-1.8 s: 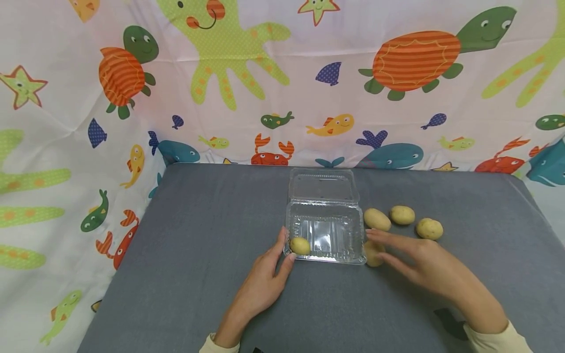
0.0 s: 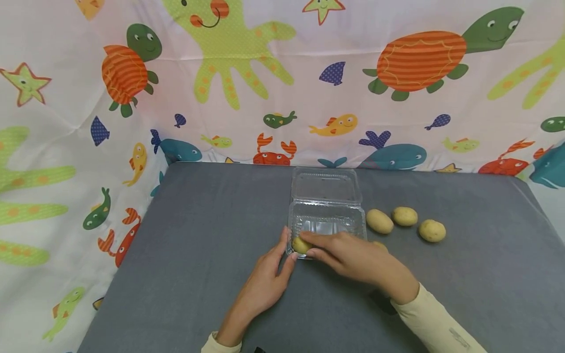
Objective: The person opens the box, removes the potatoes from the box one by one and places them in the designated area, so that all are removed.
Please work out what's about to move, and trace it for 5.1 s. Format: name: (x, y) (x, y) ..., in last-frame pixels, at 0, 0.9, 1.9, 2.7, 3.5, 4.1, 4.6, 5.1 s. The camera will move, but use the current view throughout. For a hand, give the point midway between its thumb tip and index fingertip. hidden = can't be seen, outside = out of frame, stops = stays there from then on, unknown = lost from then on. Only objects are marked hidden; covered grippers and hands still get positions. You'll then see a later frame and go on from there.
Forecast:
small yellow potato: (302, 245) (301, 244) (304, 242) (318, 239) (331, 238) (341, 236) (354, 234) (368, 234)
right hand: (305, 244) (299, 241) (301, 241) (317, 238) (329, 237) (339, 235) (354, 233) (368, 234)

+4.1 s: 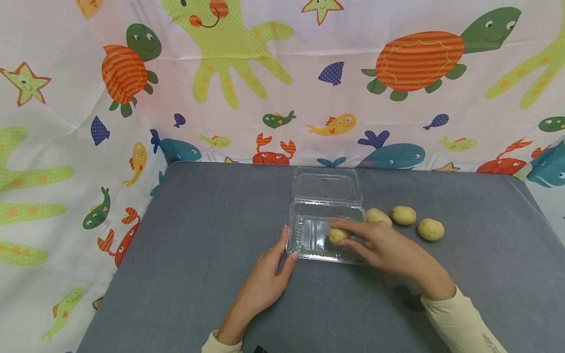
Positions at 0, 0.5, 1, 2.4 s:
small yellow potato: (340, 235) (353, 233) (367, 234) hidden
right hand: (338, 234) (352, 232) (367, 234) unknown

